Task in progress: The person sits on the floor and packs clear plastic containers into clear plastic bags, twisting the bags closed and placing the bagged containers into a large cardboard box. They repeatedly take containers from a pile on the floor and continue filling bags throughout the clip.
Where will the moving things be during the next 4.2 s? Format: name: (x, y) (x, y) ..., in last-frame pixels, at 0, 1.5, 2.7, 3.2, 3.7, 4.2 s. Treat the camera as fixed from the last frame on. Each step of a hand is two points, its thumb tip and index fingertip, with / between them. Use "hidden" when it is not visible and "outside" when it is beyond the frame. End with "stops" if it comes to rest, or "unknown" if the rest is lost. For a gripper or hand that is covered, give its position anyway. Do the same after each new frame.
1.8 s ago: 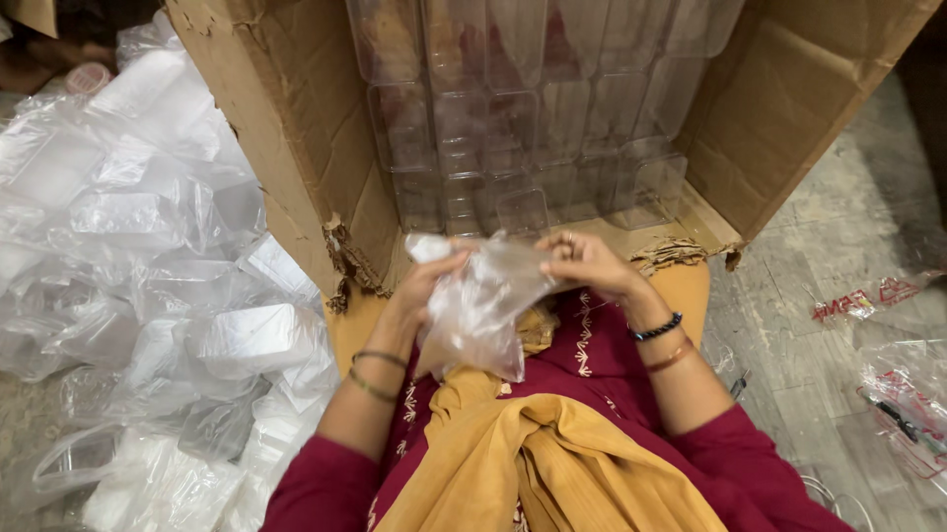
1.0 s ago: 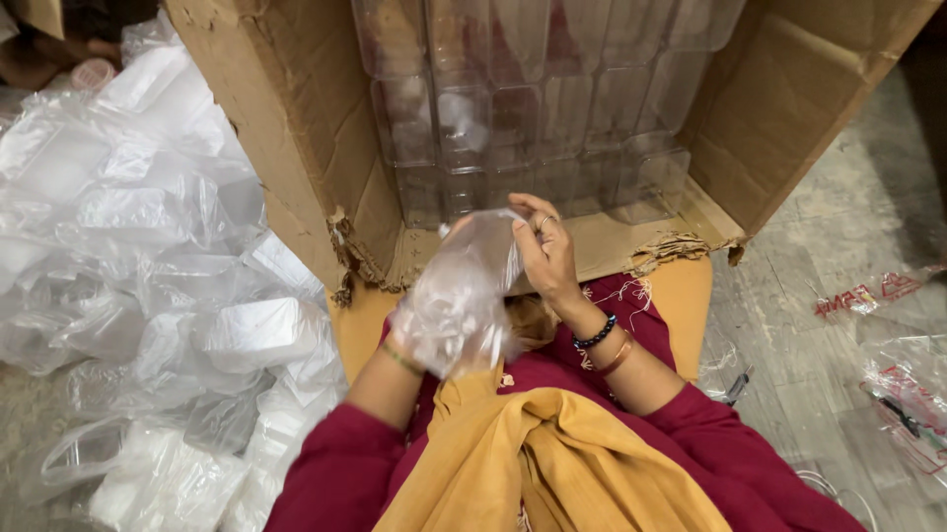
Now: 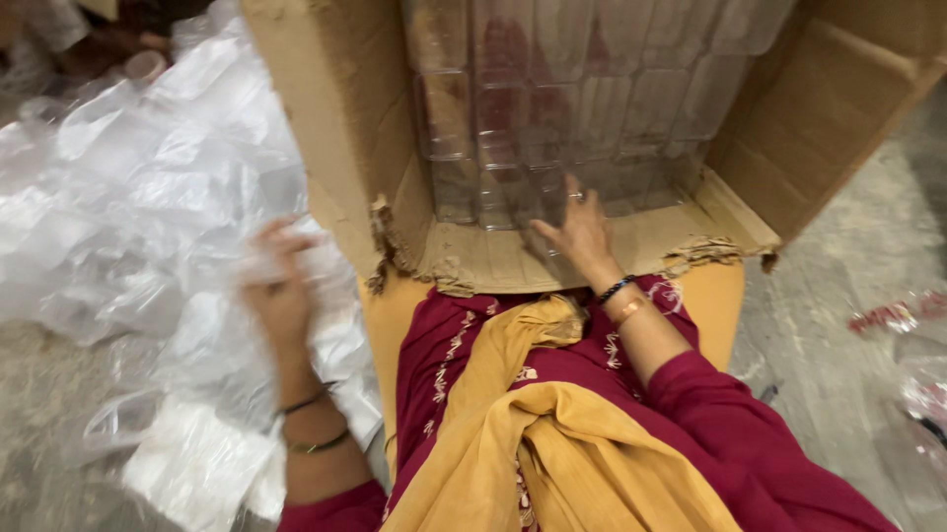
bunch of clear plastic bags: (274, 266) (429, 253) (484, 319) (544, 279) (476, 322) (369, 390)
clear plastic bag: hidden (499, 282) (528, 284) (579, 190) (514, 276) (435, 312)
clear plastic container: (550, 222) (558, 205) (558, 205) (563, 197) (513, 257) (431, 313)
left hand: (285, 240)/(295, 231) (525, 243)/(521, 227) (466, 241)/(486, 255) (531, 160)/(541, 179) (509, 225)/(528, 227) (353, 348)/(369, 282)
right hand: (532, 225)/(571, 170) (546, 233)/(540, 232) (587, 221)/(582, 240) (565, 182)/(559, 187) (550, 221)/(542, 213) (443, 265)/(444, 266)

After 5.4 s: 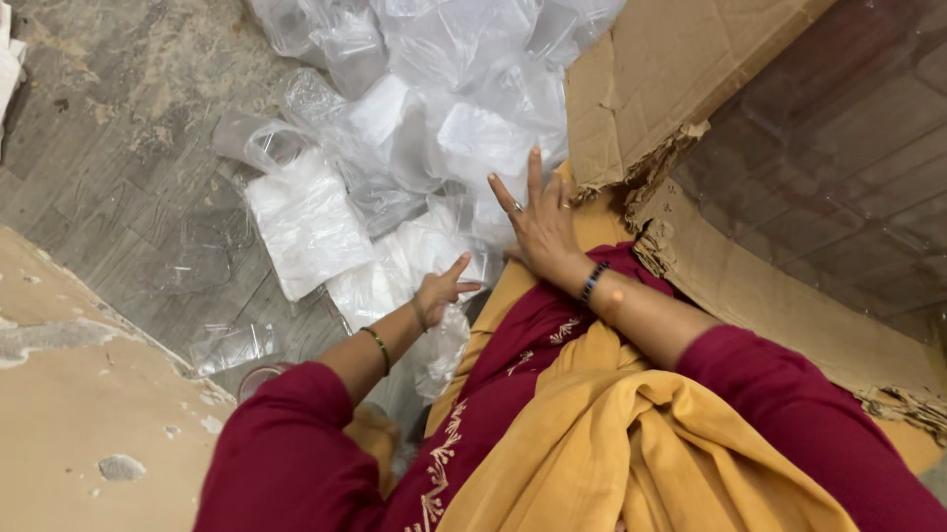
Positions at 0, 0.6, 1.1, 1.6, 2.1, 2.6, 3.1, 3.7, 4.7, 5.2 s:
bunch of clear plastic bags: (441, 347) (478, 213) (432, 176) (393, 196) (343, 191) (288, 186) (226, 180) (289, 88) outside (711, 48)
bagged plastic container: (485, 143) (481, 60) hidden hidden hidden hidden hidden hidden hidden hidden
bagged clear container: (385, 118) (385, 118) (385, 118) (356, 129) (398, 94) (368, 73) (368, 73) (368, 73) hidden hidden
loosely bagged clear container: (259, 143) (259, 143) (259, 143) (259, 143) (259, 143) (259, 143) (242, 142) (335, 29) hidden hidden
left hand: (471, 250)/(465, 280) (492, 132)/(479, 160) (489, 187)/(474, 196) (407, 218)/(361, 177) (440, 143)/(358, 77) (454, 42)/outside (289, 107)/(206, 148) (340, 8)/(306, 41) outside unknown
right hand: (508, 253)/(489, 172) (503, 108)/(492, 22) (458, 152)/(495, 93) (428, 191)/(488, 181) (427, 72)/(483, 78) (432, 84)/(471, 80) (431, 145)/(450, 126) (426, 176)/(435, 151) outside unknown

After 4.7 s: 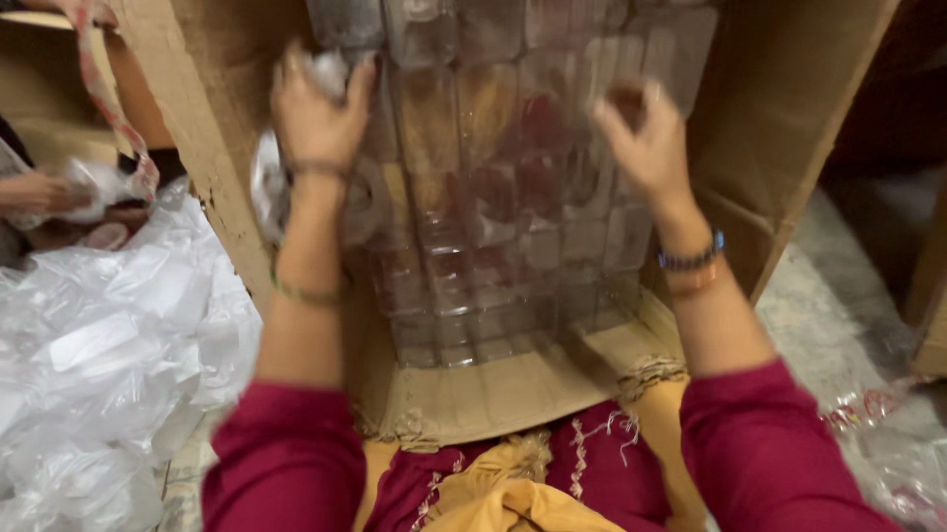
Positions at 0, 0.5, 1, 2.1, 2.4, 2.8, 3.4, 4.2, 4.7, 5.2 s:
bunch of clear plastic bags: (289, 148) (341, 305) (375, 405) (354, 443) (384, 398) (347, 205) (319, 223) (371, 349) (430, 358) (404, 416)
row of clear plastic containers: hidden hidden hidden hidden hidden hidden (516, 197) (525, 261) stops
clear plastic container: hidden hidden hidden hidden hidden hidden hidden (401, 282) (402, 281) (398, 306)

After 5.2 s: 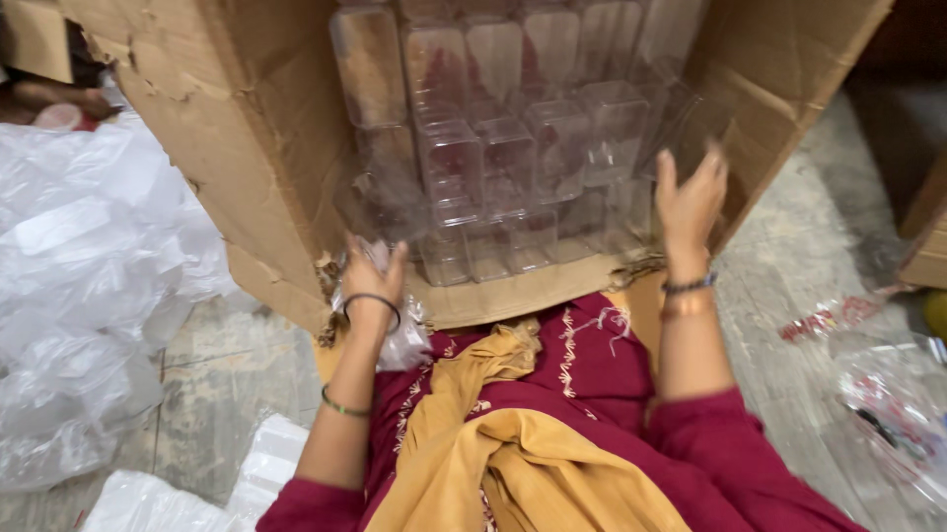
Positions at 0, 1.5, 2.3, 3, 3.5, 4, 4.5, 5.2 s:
bunch of clear plastic bags: (392, 310) (409, 291) (412, 289) (426, 283) (422, 285) (426, 289) (352, 297) (337, 265)
clear plastic bag: hidden hidden (463, 316) (469, 314) (467, 330) (465, 323) (454, 344) (414, 302)
clear plastic container: (385, 199) (376, 204) (376, 204) (376, 204) (376, 204) (376, 204) (376, 204) (401, 247)
left hand: (402, 244)/(348, 229) (361, 249)/(388, 230) (458, 286)/(453, 276) (456, 280)/(453, 296) (459, 288)/(455, 294) (462, 288)/(451, 307) (399, 277)/(410, 263) (352, 241)/(362, 224)
right hand: (652, 152)/(699, 133) (463, 318)/(460, 288) (484, 279)/(482, 275) (493, 281)/(490, 286) (493, 292)/(488, 284) (478, 292)/(474, 290) (482, 260)/(477, 250) (439, 211)/(443, 228)

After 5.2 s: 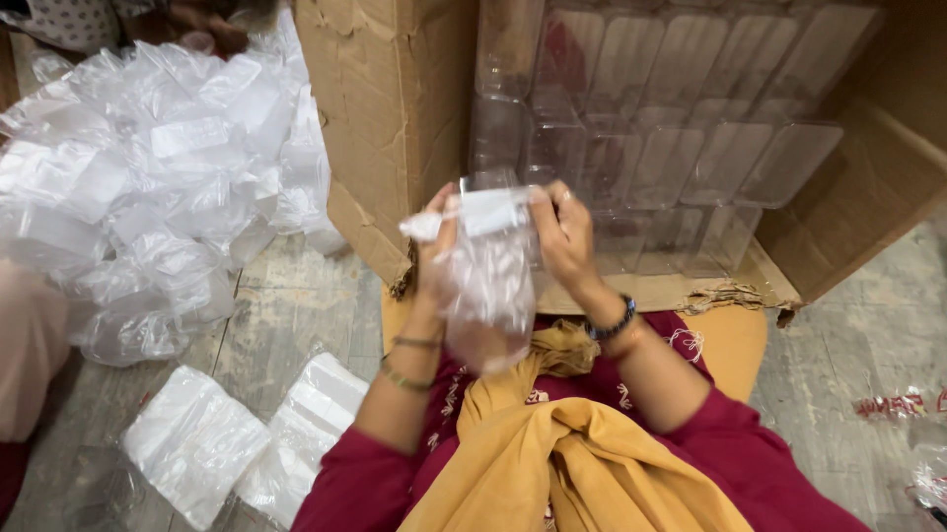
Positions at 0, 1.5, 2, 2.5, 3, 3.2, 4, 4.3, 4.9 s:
bunch of clear plastic bags: (426, 226) (270, 320) (414, 272) (449, 256) (473, 245) (470, 252) (484, 259) (433, 229) (479, 203)
clear plastic bag: (488, 278) (278, 266) (309, 258) stops
clear plastic container: (491, 222) (278, 266) (309, 258) stops
clear plastic bag: hidden hidden hidden (513, 290) (521, 300) (529, 308) (526, 324) (492, 317) (532, 253)
clear plastic container: (549, 164) (549, 164) (549, 164) (549, 164) (549, 164) (549, 164) (549, 164) (549, 164) (547, 216)
left hand: (446, 206)/(457, 193) (279, 269)/(272, 281) (363, 239)/(390, 214) (498, 249)/(495, 261) (519, 257)/(515, 255) (531, 270)/(525, 266) (523, 264)/(525, 285) (460, 230)/(476, 232) (521, 197)/(524, 194)
right hand: (534, 195)/(532, 214) (437, 330)/(447, 324) (449, 319)/(458, 294) (555, 246)/(553, 239) (549, 266)/(546, 262) (559, 264)/(556, 257) (562, 263)/(558, 271) (564, 253)/(558, 242) (586, 205)/(581, 225)

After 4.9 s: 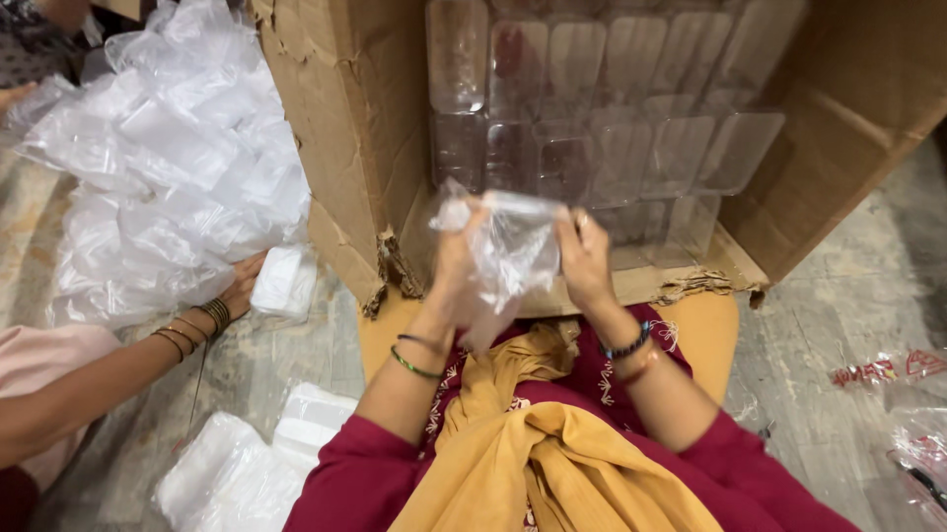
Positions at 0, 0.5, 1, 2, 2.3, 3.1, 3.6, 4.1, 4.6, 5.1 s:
bunch of clear plastic bags: (451, 214) (432, 322) (422, 367) (298, 295) (297, 249) (436, 253) (441, 262) (457, 270) (478, 165) (489, 227)
clear plastic bag: (507, 259) (482, 300) (511, 339) (255, 206) (225, 169) hidden hidden hidden hidden hidden
clear plastic container: (518, 222) (494, 284) (507, 341) (253, 204) (225, 169) hidden hidden hidden hidden hidden
clear plastic bag: hidden hidden hidden hidden hidden (494, 308) (506, 312) (515, 323) (524, 237) (514, 289)
clear plastic container: hidden hidden hidden hidden hidden (563, 175) (563, 175) (563, 175) (552, 181) (539, 267)
left hand: (492, 205)/(495, 202) (474, 267)/(498, 258) (447, 307)/(463, 298) (218, 200)/(252, 215) (259, 173)/(259, 187) (478, 273)/(482, 278) (496, 278)/(496, 276) (505, 280)/(498, 302) (515, 162)/(513, 164) (528, 233)/(543, 229)
right hand: (555, 207)/(553, 227) (539, 253)/(522, 249) (488, 250)/(493, 272) (466, 307)/(474, 301) (470, 299)/(476, 294) (515, 270)/(510, 275) (535, 263)/(528, 256) (534, 274)/(531, 281) (579, 162)/(587, 161) (589, 223)/(584, 236)

